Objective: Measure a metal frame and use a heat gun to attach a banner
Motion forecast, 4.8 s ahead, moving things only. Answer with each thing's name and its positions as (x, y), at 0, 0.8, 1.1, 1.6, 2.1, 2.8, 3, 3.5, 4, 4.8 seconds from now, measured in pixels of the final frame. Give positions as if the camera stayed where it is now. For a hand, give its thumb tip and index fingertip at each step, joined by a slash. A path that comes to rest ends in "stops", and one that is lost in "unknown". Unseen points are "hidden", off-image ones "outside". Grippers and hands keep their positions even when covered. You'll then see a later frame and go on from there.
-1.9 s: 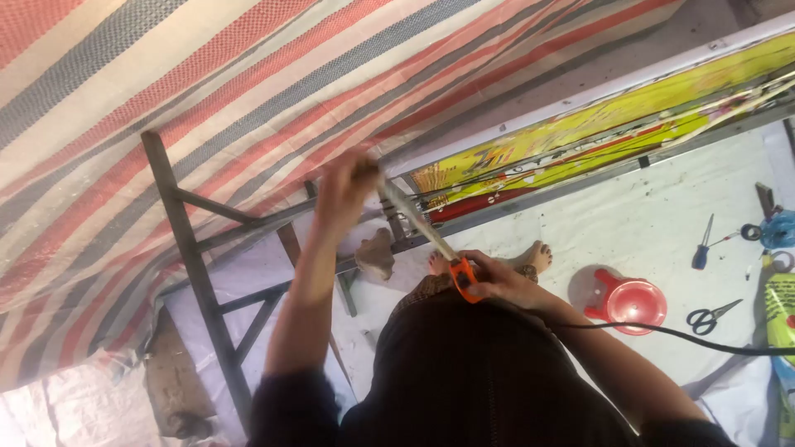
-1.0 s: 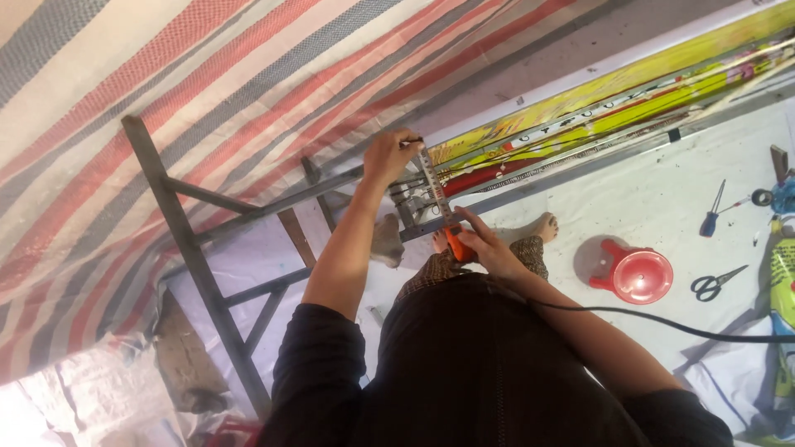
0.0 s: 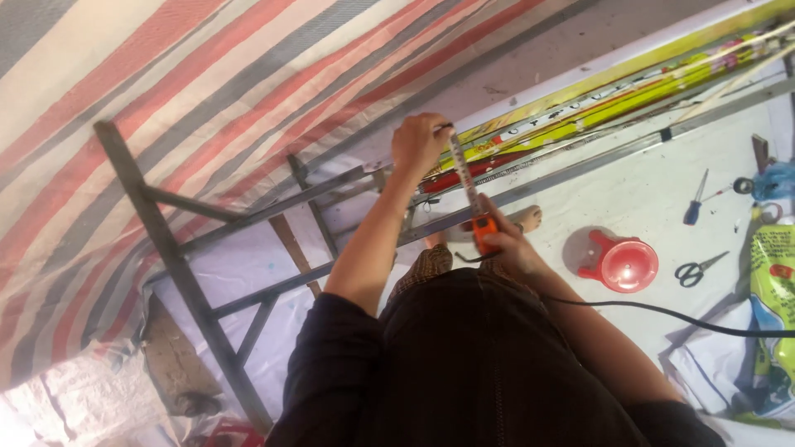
orange tape measure: (486, 232) (508, 229) (512, 225) (460, 247) (436, 263) (433, 260) (431, 261) (467, 247) (474, 246) (476, 292)
left hand: (450, 130)/(449, 127) (471, 131)/(471, 120) (453, 147)/(452, 119) (395, 247)/(396, 239) (386, 171)/(379, 152) (399, 163)/(390, 150) (399, 164)/(388, 153) (433, 149)/(428, 139) (437, 161)/(429, 131) (394, 248)/(396, 240)
right hand: (478, 238)/(476, 191) (503, 228)/(510, 191) (493, 226)/(498, 182) (455, 241)/(447, 207) (428, 275)/(428, 221) (423, 270)/(428, 217) (419, 272)/(424, 215) (454, 257)/(465, 201) (463, 259)/(469, 206) (474, 320)/(448, 270)

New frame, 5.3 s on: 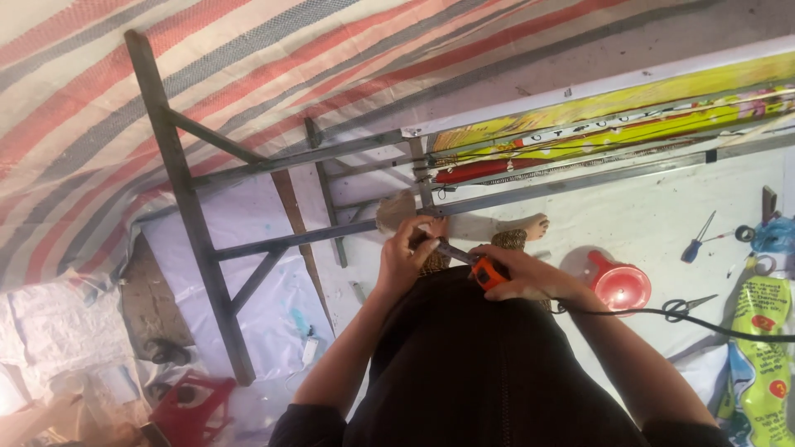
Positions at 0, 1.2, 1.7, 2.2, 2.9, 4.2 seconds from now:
orange tape measure: (488, 274) (446, 276) (438, 255) (439, 250) (439, 247) (437, 244)
left hand: (438, 241)/(433, 222) (418, 139)/(420, 125) (413, 140)/(415, 133) stops
right hand: (486, 300)/(468, 253) (436, 283)/(431, 264) (429, 258)/(425, 232) (429, 256)/(432, 230) (429, 250)/(431, 229) (428, 244)/(425, 227)

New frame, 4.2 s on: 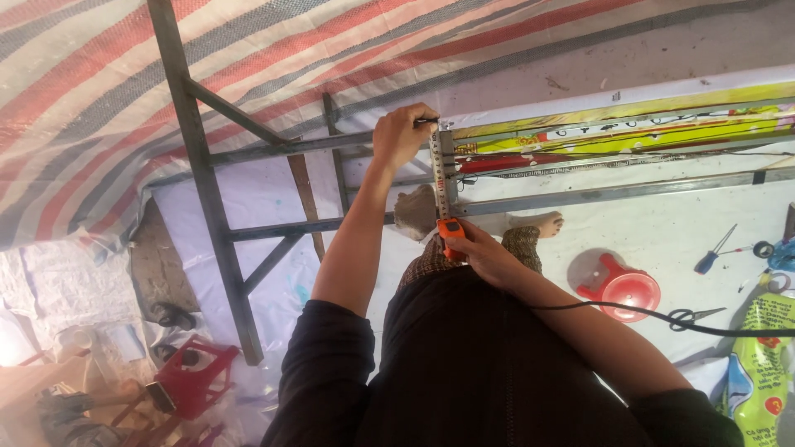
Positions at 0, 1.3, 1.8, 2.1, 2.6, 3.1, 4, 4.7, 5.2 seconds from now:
orange tape measure: (452, 237) (447, 230) (444, 232) (465, 230) (473, 240) (466, 237) (469, 237) (454, 274) (422, 257)
left hand: (434, 129)/(437, 120) (425, 123)/(426, 113) (423, 124)/(422, 113) (453, 113)/(454, 103) (456, 123)/(456, 112) (455, 126)/(456, 114) (454, 118)/(457, 107) (446, 267)/(457, 242) (423, 244)/(425, 225)
right hand: (444, 237)/(441, 218) (439, 229)/(435, 217) (439, 231)/(433, 220) (457, 221)/(451, 212) (464, 247)/(467, 229) (458, 239)/(462, 221) (460, 237)/(462, 222) (436, 307)/(448, 235) (506, 273)/(496, 263)

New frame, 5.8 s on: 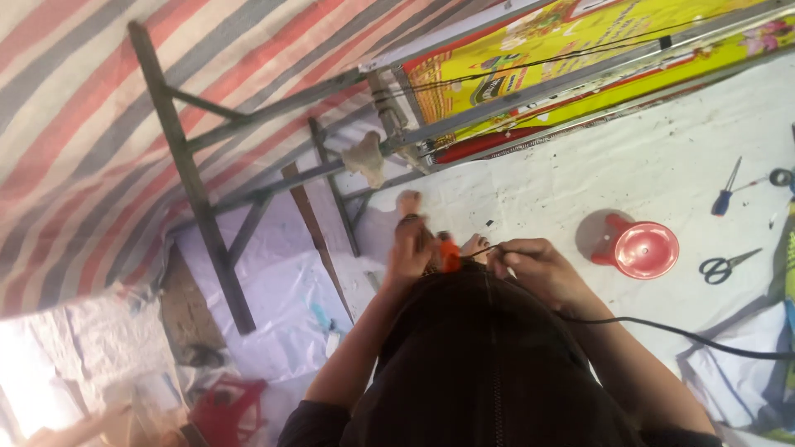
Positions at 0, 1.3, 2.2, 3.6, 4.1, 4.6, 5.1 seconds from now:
orange tape measure: (448, 255) (509, 215) (538, 226) hidden hidden (513, 259) hidden
grey-brown cloth rag: (364, 158) (465, 221) (468, 242) (446, 207) (435, 191) (503, 167) (463, 167)
left hand: (442, 232)/(420, 210) (468, 182)/(481, 200) (453, 227)/(470, 220) (458, 220)/(476, 193) (446, 213)/(473, 194) (509, 189)/(540, 158) (482, 184)/(488, 152)
right hand: (508, 258)/(500, 260) (504, 242)/(501, 218) (529, 240)/(522, 240) (472, 239)/(469, 238) (484, 248)/(479, 247) (497, 252)/(489, 252) (516, 249)/(508, 260)

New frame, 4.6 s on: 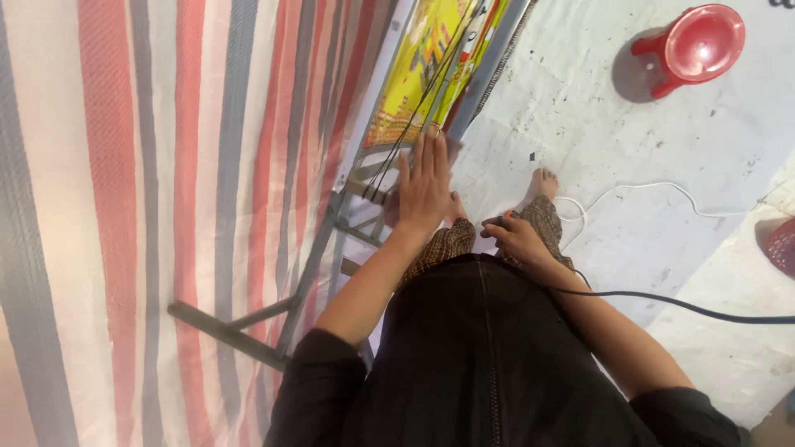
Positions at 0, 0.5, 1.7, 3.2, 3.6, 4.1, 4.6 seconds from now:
orange tape measure: (507, 217) hidden (541, 217) (597, 276) (608, 298) (613, 331) (578, 335)
grey-brown cloth rag: (436, 149) (416, 173) (437, 53) (421, 143) (415, 80) (425, 47) (396, 69)
left hand: (447, 174)/(441, 136) (420, 197)/(402, 169) (437, 72)/(421, 49) (417, 162)/(401, 132) (414, 100)/(401, 92) (435, 24)/(423, 27) (402, 42)/(373, 25)
right hand: (487, 227)/(485, 227) (497, 214)/(509, 215) (561, 201)/(556, 201) (657, 294)/(649, 290) (652, 306)/(647, 299) (662, 370)/(657, 360) (629, 354)/(621, 347)

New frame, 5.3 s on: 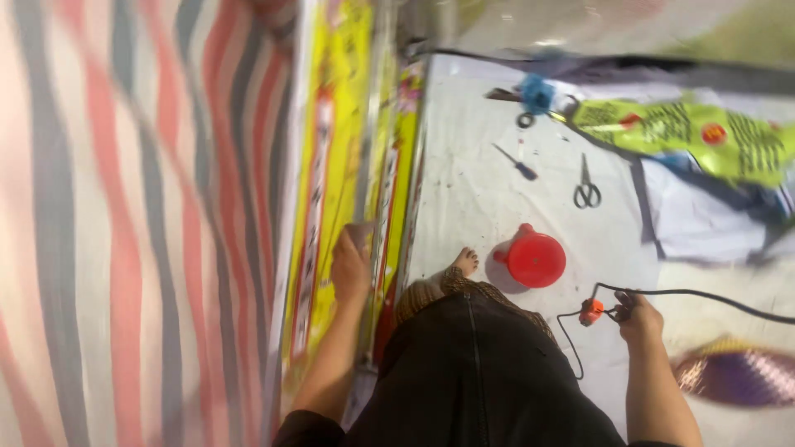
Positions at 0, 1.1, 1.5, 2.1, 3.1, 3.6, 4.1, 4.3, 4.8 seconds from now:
orange tape measure: (591, 310) (458, 254) (480, 270) (472, 296) (467, 287) (484, 281) (490, 280) (488, 290) (490, 286)
grey-brown cloth rag: (359, 238) (327, 406) (301, 442) (338, 381) (323, 411) (313, 407) (303, 429) (296, 425) (330, 391)
left hand: (363, 247)/(341, 229) (327, 409)/(322, 415) (307, 443)/outside (348, 385)/(330, 389) (328, 434)/(306, 426) (295, 413)/(295, 412) (319, 411)/(291, 414) (339, 428)/(316, 417) (342, 390)/(327, 390)
right hand: (633, 291)/(628, 291) (475, 215)/(464, 224) (486, 237)/(480, 238) (491, 264)/(488, 265) (492, 260)/(485, 264) (500, 256)/(496, 257) (501, 256)/(498, 258) (498, 255)/(499, 259) (507, 256)/(502, 261)

